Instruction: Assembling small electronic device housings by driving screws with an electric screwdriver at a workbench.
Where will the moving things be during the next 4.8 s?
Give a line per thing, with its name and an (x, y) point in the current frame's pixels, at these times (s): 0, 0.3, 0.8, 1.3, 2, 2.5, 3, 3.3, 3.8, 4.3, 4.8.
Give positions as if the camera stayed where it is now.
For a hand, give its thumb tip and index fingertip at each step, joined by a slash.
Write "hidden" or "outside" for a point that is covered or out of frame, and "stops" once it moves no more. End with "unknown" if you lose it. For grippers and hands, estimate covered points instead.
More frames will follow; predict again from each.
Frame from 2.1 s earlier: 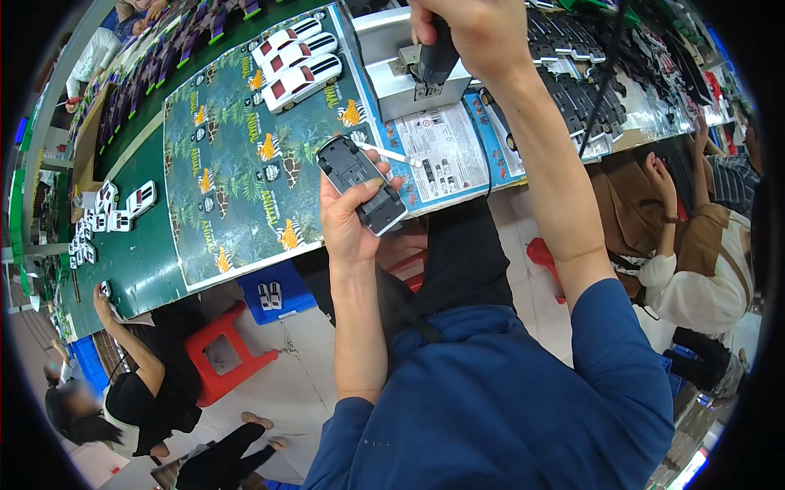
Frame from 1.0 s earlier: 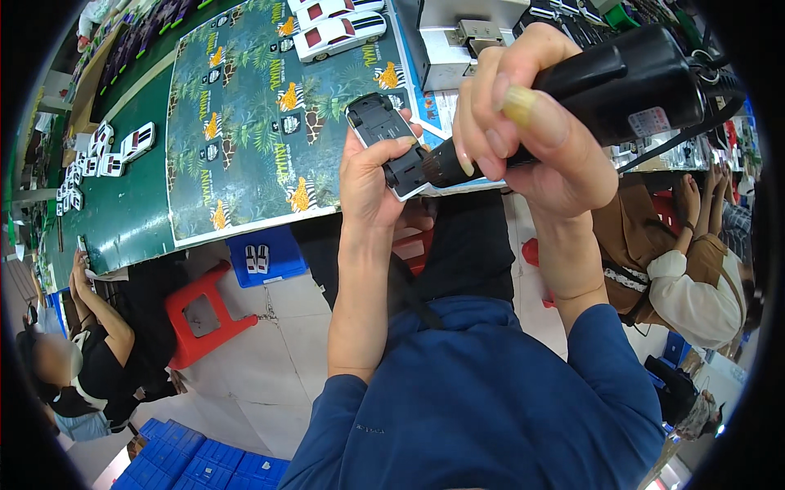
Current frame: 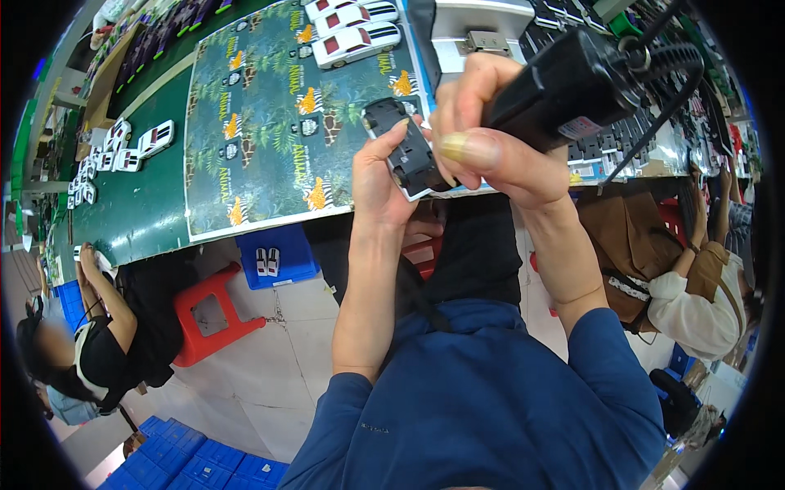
black electric screwdriver: (540, 104) (587, 167) (608, 162) (710, 240) (618, 55) (536, 33) (575, 62) (544, 60) (559, 65) (627, 63) (541, 35)
white toy car with black underside: (402, 147) (260, 149) (106, 224) (106, 224) hidden hidden hidden hidden hidden hidden hidden
white toy car with black underside: (549, 126) (549, 126) (549, 126) (549, 126) (443, 157) (430, 160) (442, 169) (441, 173) (443, 174) (422, 159) (415, 163)
left hand: (403, 121)/(417, 114) (407, 139)/(367, 89) (273, 186)/(235, 148) (564, 134)/(534, 94) (452, 133)/(448, 122) (437, 137)/(435, 127) (456, 146)/(451, 131) (463, 154)/(452, 133) (466, 159)/(455, 134) (437, 152)/(429, 127) (431, 163)/(415, 118)
right hand: (458, 145)/(474, 129) (632, 183)/(598, 139) (667, 173)/(644, 142) (736, 280)/(729, 241) (602, 0)/(604, 8) outside (533, 40)/(522, 36) (446, 60)/(469, 60) (460, 73)/(483, 74) (611, 9)/(610, 16) outside

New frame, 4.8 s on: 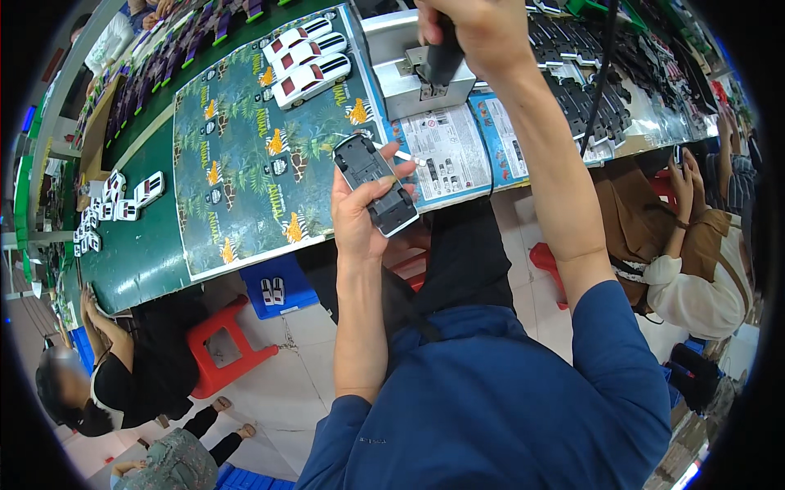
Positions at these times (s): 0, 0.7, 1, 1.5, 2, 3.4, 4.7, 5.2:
black electric screwdriver: (449, 39) (477, 128) (468, 117) (482, 125) (528, 111) (470, 79) (591, 181) (581, 188)
white toy car with black underside: (375, 185) (365, 181) (362, 179) (359, 179) (332, 185) (451, 248) (373, 212) (394, 225)
left hand: (386, 184)/(368, 143) (383, 172)/(365, 142) (375, 167)/(370, 141) (372, 161)/(371, 140) (317, 138)/(355, 132) (346, 165)/(451, 168) (329, 159)/(384, 138) (360, 157)/(414, 136)
right hand: outside/(420, 3) (403, 154)/(417, 144) (379, 175)/(409, 150) (388, 185)/(412, 157) (538, 73)/(492, 64) (402, 97)/(416, 86) (539, 180)/(502, 145) (473, 298)/(492, 215)

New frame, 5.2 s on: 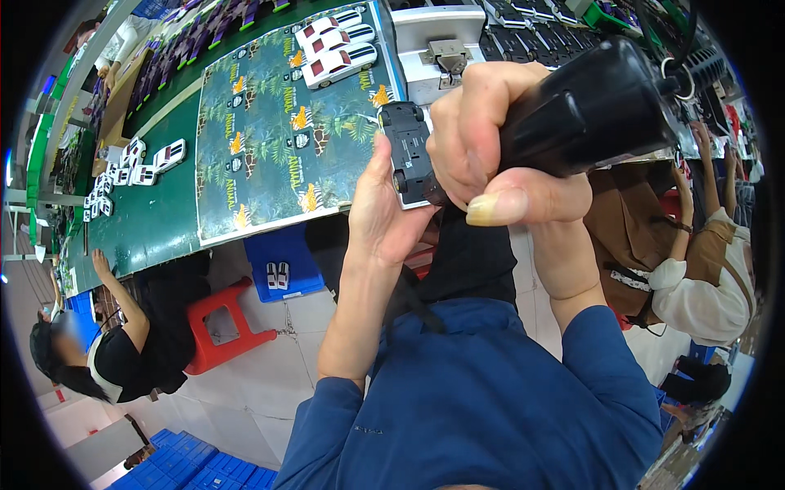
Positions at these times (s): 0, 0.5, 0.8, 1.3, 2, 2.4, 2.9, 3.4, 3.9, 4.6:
black electric screwdriver: (564, 125) (578, 137) (576, 142) (593, 142) (546, 78) (584, 106) (560, 137) (641, 174) (682, 179) (486, 27)
white toy car with black underside: (410, 154) (439, 156) (439, 165) (449, 158) (431, 156) (282, 163) (179, 199) (122, 192) stops
white toy car with black underside: (563, 125) (563, 125) (563, 125) (563, 125) (563, 125) (563, 125) (563, 125) (563, 125) (545, 116) (422, 137)
left hand: (379, 131)/(430, 117) (385, 134)/(432, 119) (388, 134)/(433, 119) (397, 132)/(437, 121) (374, 145)/(412, 130) (345, 141)/(357, 127) (183, 210)/(185, 177) (454, 151)/(447, 133) (520, 138)/(484, 103) (404, 142)/(405, 134)
right hand: (476, 215)/(492, 152) (510, 212)/(514, 160) (511, 233)/(509, 172) (556, 253)/(543, 185) (577, 107)/(510, 87) (668, 139)/(625, 93) (627, 151)/(602, 116) (685, 240)/(664, 190) (692, 251)/(684, 193) outside

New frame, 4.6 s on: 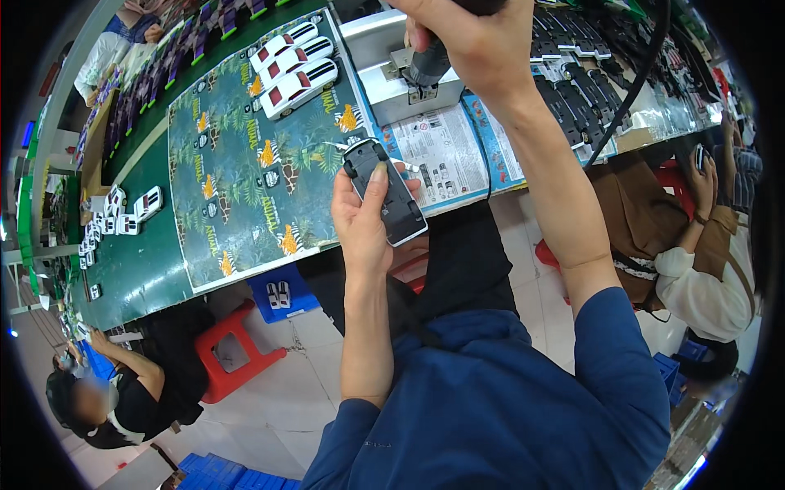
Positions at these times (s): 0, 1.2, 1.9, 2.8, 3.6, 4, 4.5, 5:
black electric screwdriver: (448, 37) (418, 81) (441, 91) (430, 45) (443, 135) (439, 135) (494, 152) (584, 144)
white toy car with black underside: (384, 192) (372, 208) (364, 210) (354, 199) (329, 207) (314, 209) (289, 231) (183, 245)
left hand: (377, 170)/(378, 160) (402, 177)/(394, 161) (396, 171)/(387, 158) (372, 185)/(356, 156) (374, 173)/(362, 143) (371, 171)/(364, 145) (374, 157)/(358, 136) (257, 248)/(217, 195)
right hand: outside/(401, 3) (322, 125)/(352, 114) (360, 111)/(375, 103) outside/(385, 17) (358, 186)/(383, 167) (360, 200)/(382, 170) (446, 189)/(435, 155) (636, 119)/(601, 105)

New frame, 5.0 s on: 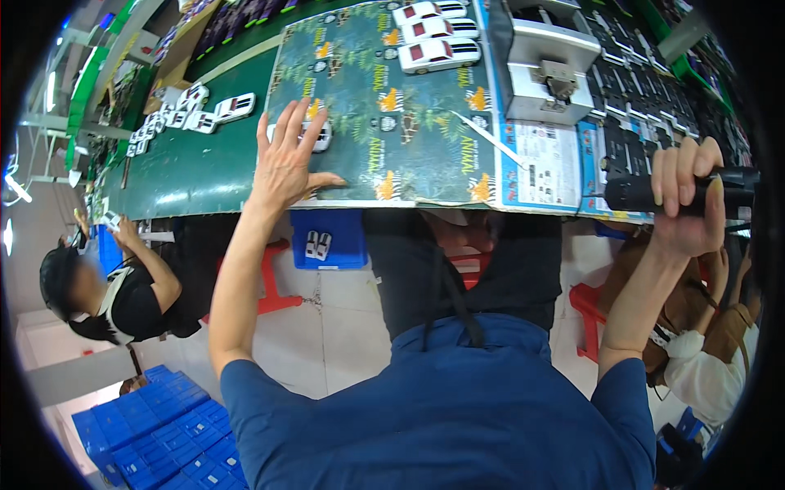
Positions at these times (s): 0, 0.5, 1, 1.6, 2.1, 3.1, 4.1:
black electric screwdriver: (681, 194) (725, 235) (741, 241) (665, 88) (624, 58) (589, 95) (550, 5)
white toy car with black underside: (300, 136) (152, 135) (152, 135) (152, 135) (152, 135) (152, 135) hidden
white toy car with black underside: (617, 149) (617, 149) (619, 158) (505, 165) (500, 172) (503, 175) (444, 163)
left hand: (348, 180)/(331, 113) (601, 172)/(590, 149) (614, 176)/(595, 141) (494, 146)/(498, 143) (505, 150)/(506, 143) (516, 157)/(511, 144) (451, 147)/(457, 130)
right hand: (717, 189)/(699, 170) (749, 250)/(740, 221) (755, 257)/(751, 229) (638, 36)/(646, 44) (602, 14)/(603, 31) (514, 96)/(536, 94) (531, 6)/(552, 20)

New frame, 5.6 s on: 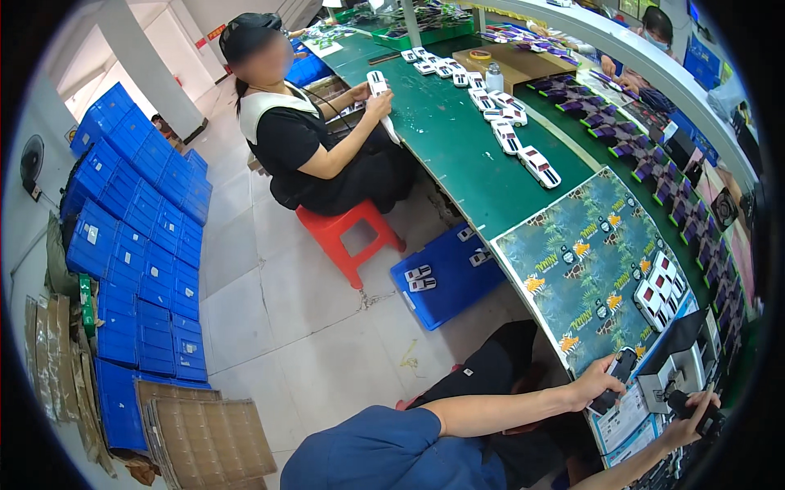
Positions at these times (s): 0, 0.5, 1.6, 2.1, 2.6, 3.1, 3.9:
black electric screwdriver: (697, 413) (699, 402) (690, 404) (697, 404) (689, 404) (699, 390) (674, 420)
white toy car with black underside: (612, 381) (608, 374) (607, 376) (604, 377) (599, 374) (594, 371) (605, 374)
right hand: (707, 396)/(705, 394) (718, 388)/(717, 383) (709, 399)/(703, 402) (717, 399)/(717, 388) (722, 374)/(713, 382) (718, 379)/(715, 365) (705, 411)/(698, 409)

